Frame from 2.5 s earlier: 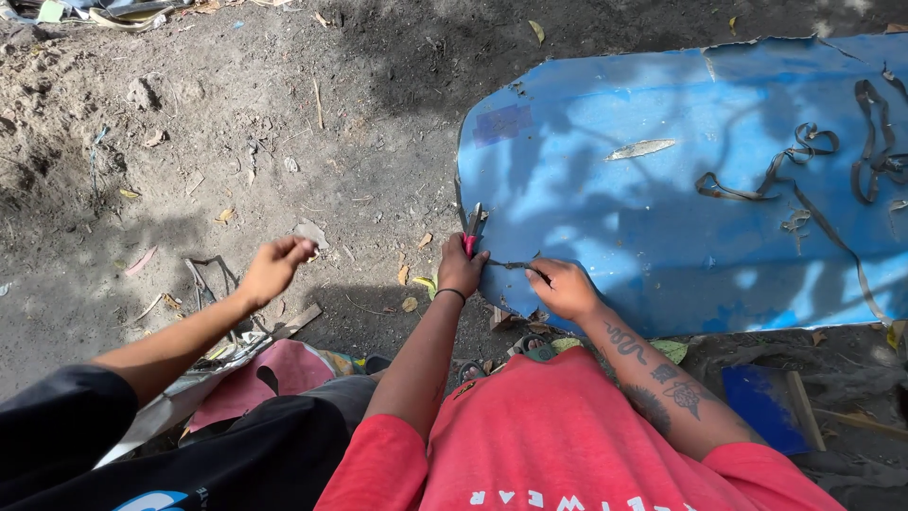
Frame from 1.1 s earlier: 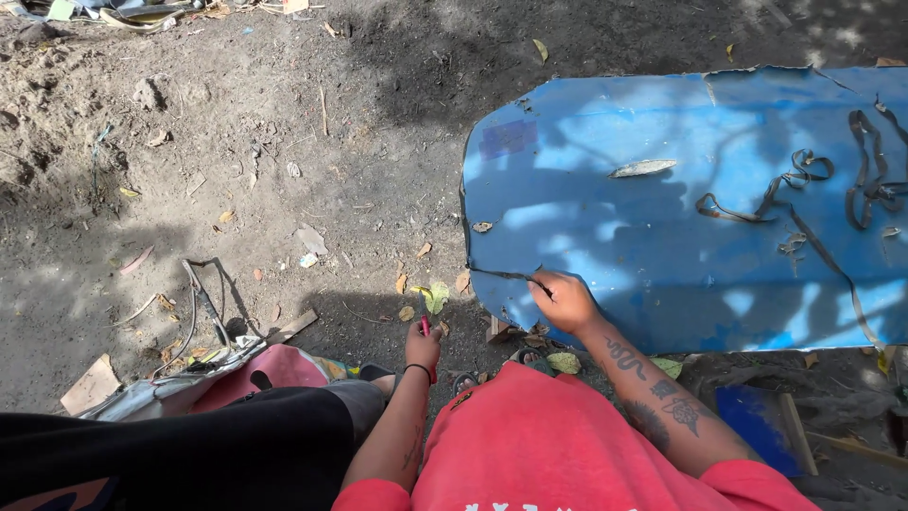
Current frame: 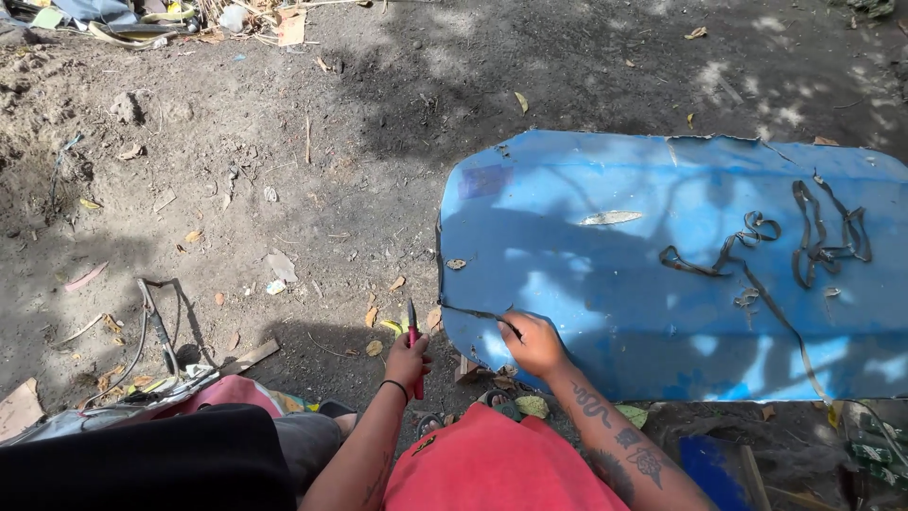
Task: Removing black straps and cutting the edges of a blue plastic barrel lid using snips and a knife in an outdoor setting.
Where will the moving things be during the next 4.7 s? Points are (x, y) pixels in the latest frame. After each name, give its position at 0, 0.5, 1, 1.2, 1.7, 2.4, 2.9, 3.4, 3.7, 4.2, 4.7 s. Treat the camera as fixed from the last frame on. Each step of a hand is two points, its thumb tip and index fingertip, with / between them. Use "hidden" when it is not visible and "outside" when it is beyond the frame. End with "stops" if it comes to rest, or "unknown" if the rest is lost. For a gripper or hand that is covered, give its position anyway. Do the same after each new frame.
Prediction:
red-handled snips: (413, 338) (426, 289) (425, 282) (417, 278) (411, 281) (424, 315) (430, 312) (417, 306) (417, 302) (403, 293) (408, 254)
black rubber strap: (475, 312) (473, 313) (470, 310) (469, 306) (463, 300) (467, 302) (468, 302) (463, 300) (459, 293) (436, 284) (459, 190)
left hand: (427, 336)/(423, 335) (424, 315)/(431, 291) (421, 305)/(422, 300) (414, 302)/(418, 295) (416, 303)/(416, 294) (425, 339)/(428, 317) (425, 337)/(432, 315) (413, 328)/(420, 318) (410, 328)/(416, 319) (396, 318)/(401, 309) (396, 282)/(413, 261)
right hand: (501, 319)/(499, 323) (500, 322)/(502, 333) (499, 325)/(500, 335) (498, 322)/(498, 331) (495, 322)/(489, 323) (497, 318)/(489, 316) (496, 319)/(492, 321) (495, 319)/(492, 314) (495, 314)/(490, 314) (467, 311)/(459, 317) (483, 213)/(470, 208)

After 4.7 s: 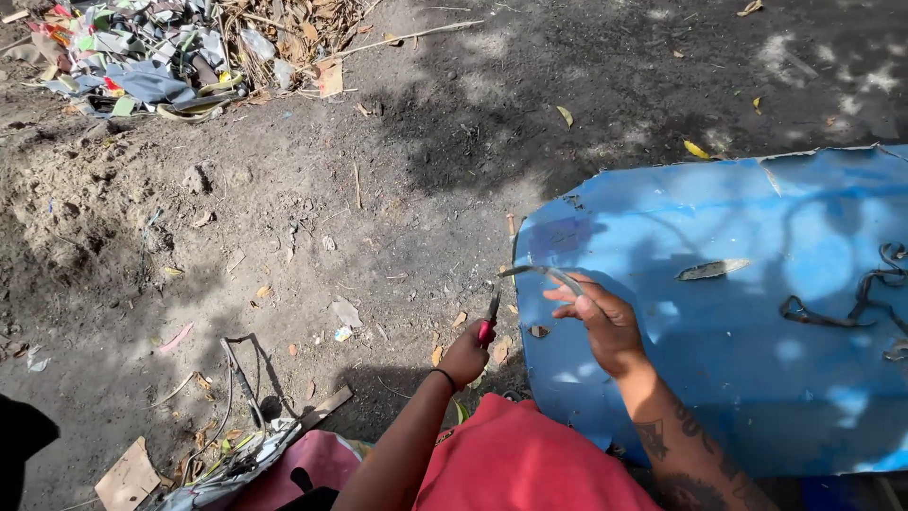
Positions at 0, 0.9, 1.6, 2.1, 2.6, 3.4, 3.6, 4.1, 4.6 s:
red-handled snips: (488, 325) (503, 307) (501, 300) (502, 302) (500, 294) (504, 296) (477, 276) (477, 271) (492, 241)
black rubber strap: (546, 271) (566, 328) (562, 327) (561, 326) (556, 323) (553, 317) (548, 287) (550, 285) (556, 290)
left hand: (480, 357)/(494, 331) (499, 336)/(500, 296) (498, 325)/(508, 302) (501, 327)/(504, 300) (503, 313)/(500, 310) (509, 309)/(513, 297) (484, 287)/(487, 278) (469, 290)/(477, 278) (480, 258)/(493, 244)
right hand: (577, 296)/(560, 289) (628, 373)/(618, 365) (622, 370)/(616, 360) (619, 368)/(614, 358) (605, 358)/(600, 347) (602, 313)/(595, 315) (598, 313)/(593, 313) (610, 314)/(600, 317) (612, 312)/(603, 316)

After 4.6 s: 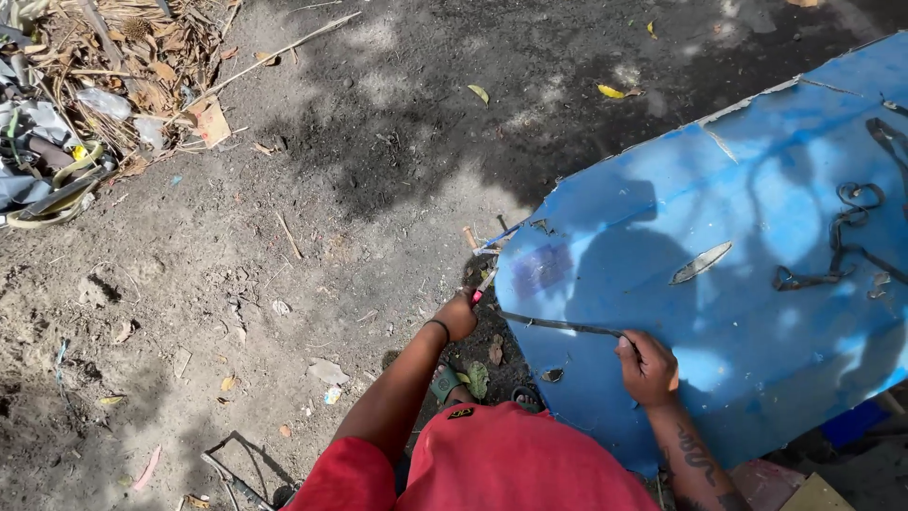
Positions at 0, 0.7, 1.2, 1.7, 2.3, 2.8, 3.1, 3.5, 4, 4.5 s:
red-handled snips: (478, 294) (467, 285) (441, 298) (479, 302) (471, 309) (461, 307) (481, 300) (483, 287) (482, 288) (466, 272)
black rubber strap: (560, 325) (559, 323) (562, 306) (528, 312) (523, 339) (527, 329) (550, 325) (551, 328) (552, 323) (554, 306)
left hand: (473, 319)/(479, 294) (461, 298)/(456, 287) (452, 324)/(457, 314) (480, 321)/(479, 320) (472, 327)/(483, 311) (456, 337)/(467, 324) (468, 329)/(477, 290) (474, 318)/(482, 288) (482, 310)/(479, 309) (454, 290)/(449, 288)
right hand: (626, 335)/(616, 339) (629, 328)/(620, 331) (630, 329)/(622, 330) (627, 343)/(605, 344) (603, 358)/(580, 364) (610, 349)/(590, 352) (641, 342)/(624, 338) (629, 366)/(611, 362) (623, 355)/(613, 358) (616, 341)/(617, 347)

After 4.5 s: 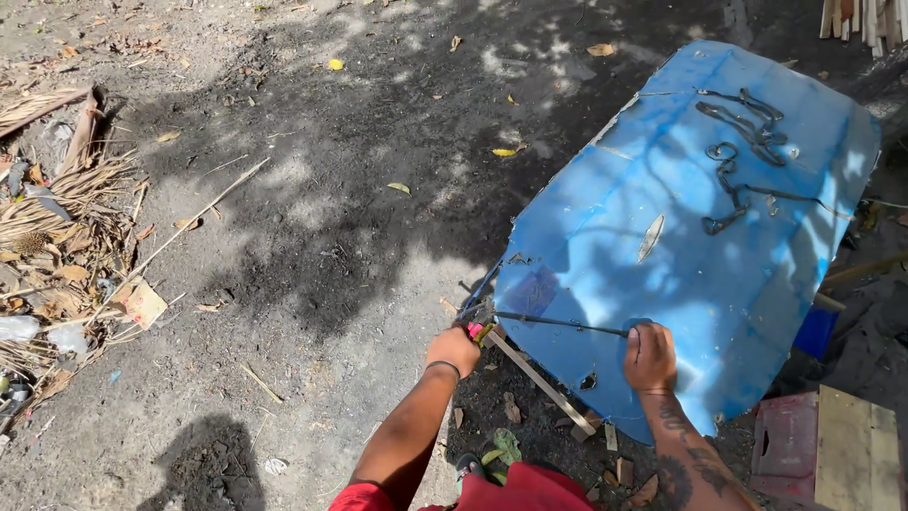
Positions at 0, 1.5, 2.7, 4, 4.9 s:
red-handled snips: (475, 328) (502, 378) (490, 337) (483, 329) (489, 328)
black rubber strap: (565, 324) (528, 362) (626, 255) (617, 254) (598, 232)
left hand: (472, 348)/(465, 350) (497, 404)/(500, 406) (493, 345)/(491, 347) (485, 340)/(479, 341) (495, 341)/(491, 344)
right hand: (631, 328)/(633, 334) (522, 366)/(516, 342) (634, 257)/(627, 272) (620, 255)/(616, 264) (604, 231)/(599, 234)

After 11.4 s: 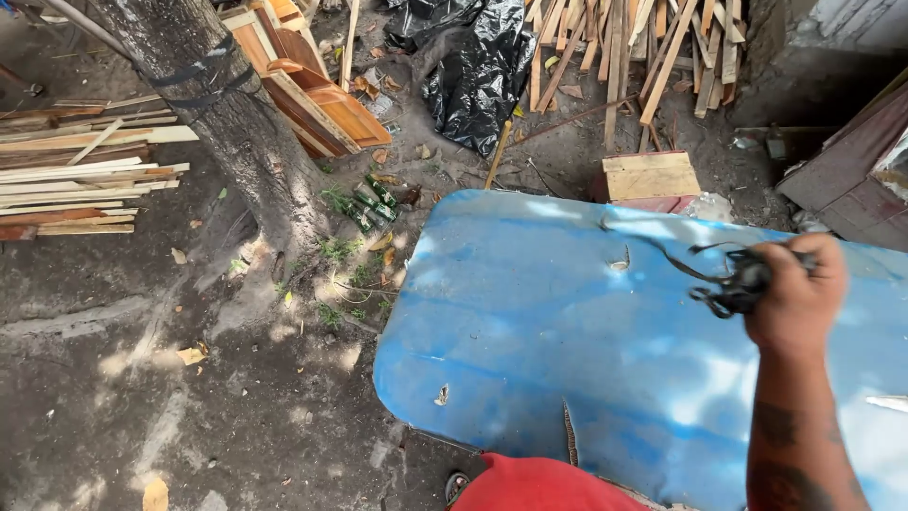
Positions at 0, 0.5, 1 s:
black rubber strap: (741, 281) (693, 298) (654, 279)
right hand: (768, 248)/(790, 262) (702, 264)/(702, 244) (637, 281)/(648, 277)

